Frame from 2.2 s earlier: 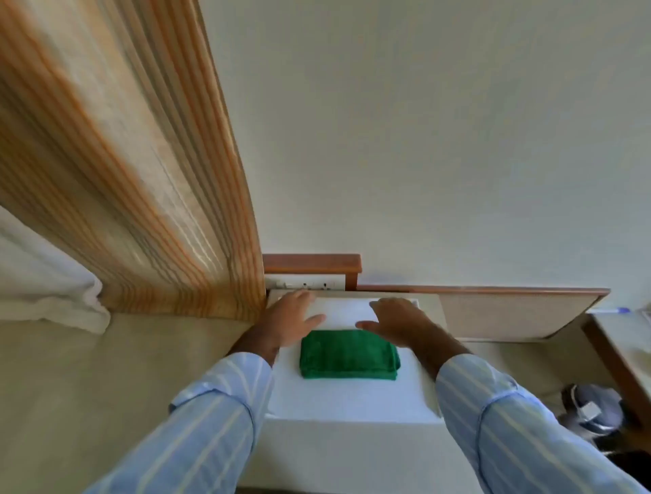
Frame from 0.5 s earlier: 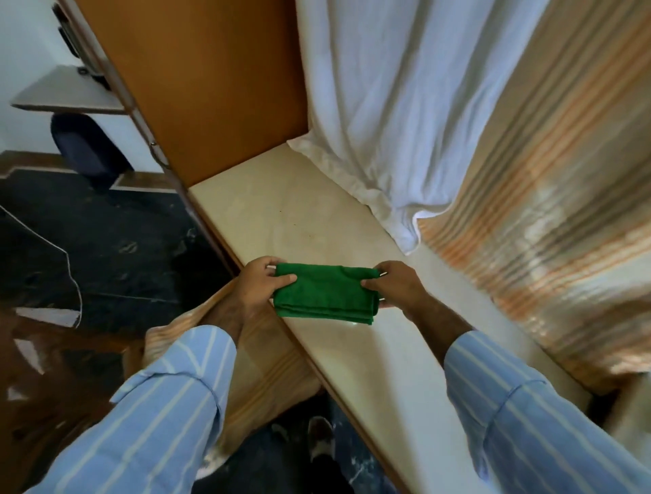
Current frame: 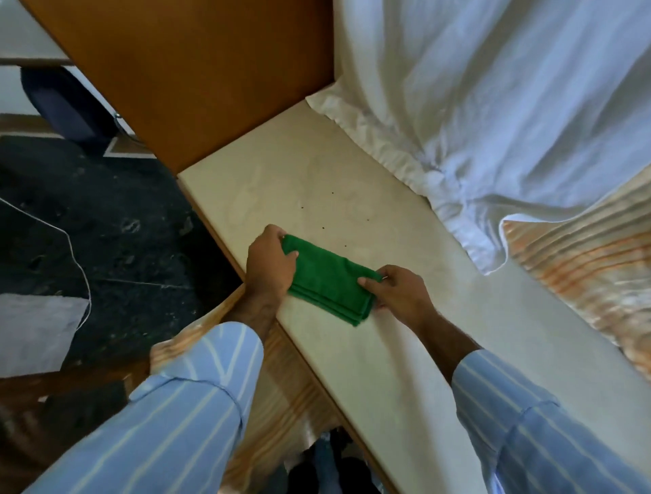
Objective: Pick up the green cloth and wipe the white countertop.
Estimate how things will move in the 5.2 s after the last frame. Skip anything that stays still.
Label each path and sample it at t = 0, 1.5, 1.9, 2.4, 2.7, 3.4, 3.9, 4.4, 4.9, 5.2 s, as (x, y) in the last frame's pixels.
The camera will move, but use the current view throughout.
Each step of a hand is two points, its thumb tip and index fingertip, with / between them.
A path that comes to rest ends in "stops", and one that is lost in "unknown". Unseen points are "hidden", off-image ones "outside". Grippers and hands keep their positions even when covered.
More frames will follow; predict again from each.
green cloth: (328, 279) (330, 227) (338, 243) (362, 226) (330, 268) (318, 253) (318, 271) (319, 203) (323, 245) (321, 245)
left hand: (297, 254)/(284, 239) (349, 246)/(330, 208) (360, 264)/(342, 224) (377, 252)/(370, 212) (345, 295)/(341, 248) (340, 275)/(321, 234) (337, 291)/(323, 250) (344, 211)/(319, 185) (332, 225)/(312, 216) (304, 229)/(289, 220)
right hand: (360, 279)/(370, 285) (404, 254)/(423, 230) (407, 255)/(422, 230) (408, 253)/(421, 229) (409, 253)/(422, 229) (409, 253)/(422, 229) (408, 253)/(421, 229) (407, 254)/(420, 228) (386, 249)/(395, 233) (335, 264)/(352, 256)

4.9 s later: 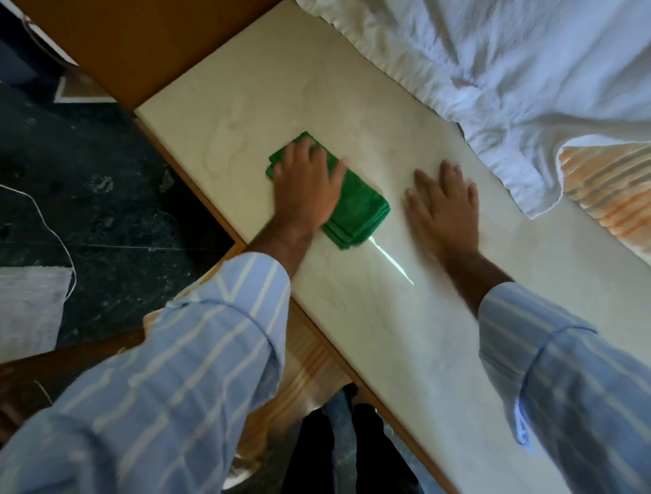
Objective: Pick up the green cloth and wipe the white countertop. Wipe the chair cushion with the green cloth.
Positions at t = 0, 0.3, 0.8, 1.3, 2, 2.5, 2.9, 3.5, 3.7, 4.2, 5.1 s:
green cloth: (332, 190) (329, 191) (236, 345) (229, 358) (236, 286) (236, 284) (262, 363) (167, 320) (189, 318) (277, 432) (251, 429)
left hand: (342, 164)/(315, 155) (306, 172)/(285, 161) (213, 359)/(204, 340) (203, 374)/(201, 367) (243, 312)/(232, 280) (234, 295)/(238, 275) (261, 383)/(268, 363) (159, 357)/(158, 339) (184, 330)/(177, 315) (279, 464)/(272, 428) (251, 455)/(239, 424)
right hand: (413, 192)/(420, 172) (348, 214)/(368, 204) (260, 322)/(266, 313) (251, 342)/(260, 326) (273, 269)/(276, 256) (275, 275)/(274, 257) (272, 276)/(271, 257) (255, 298)/(260, 268) (254, 303)/(254, 275) stops

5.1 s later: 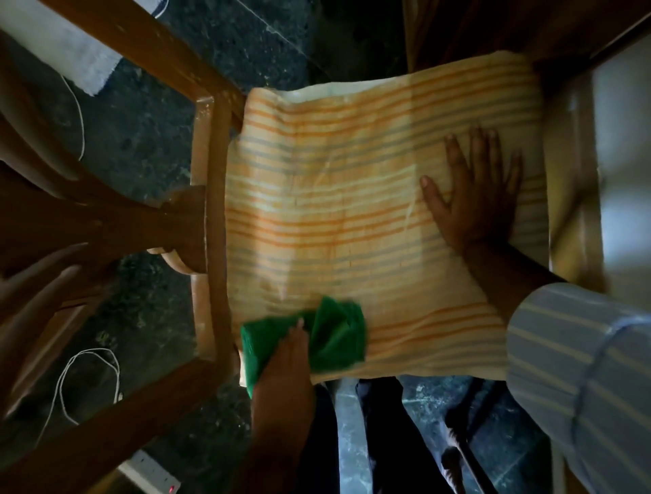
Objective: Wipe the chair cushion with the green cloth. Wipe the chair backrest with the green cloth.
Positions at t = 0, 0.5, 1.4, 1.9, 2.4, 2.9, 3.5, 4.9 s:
green cloth: (313, 339) (343, 78) (346, 232) (344, 196) hidden hidden hidden outside
left hand: (297, 372)/(300, 321) (291, 115)/(306, 82) (319, 222)/(302, 200) (288, 176)/(288, 168) unknown
right hand: (430, 175)/(457, 133) (430, 176)/(458, 133) (365, 227)/(382, 202) (400, 166)/(409, 160) outside unknown

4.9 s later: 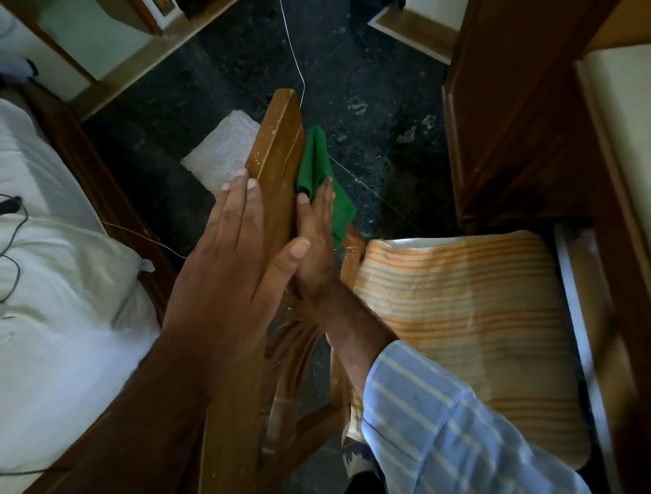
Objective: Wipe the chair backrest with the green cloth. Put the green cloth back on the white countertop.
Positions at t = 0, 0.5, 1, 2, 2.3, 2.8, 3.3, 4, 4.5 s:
green cloth: (321, 183) (322, 181) (322, 179) (341, 217) (349, 232) (454, 282) outside hidden hidden
left hand: (299, 238)/(255, 182) (291, 232)/(252, 177) (298, 240)/(254, 181) (324, 192)/(318, 156) (332, 213)/(330, 203) (431, 243)/(416, 235) outside unknown

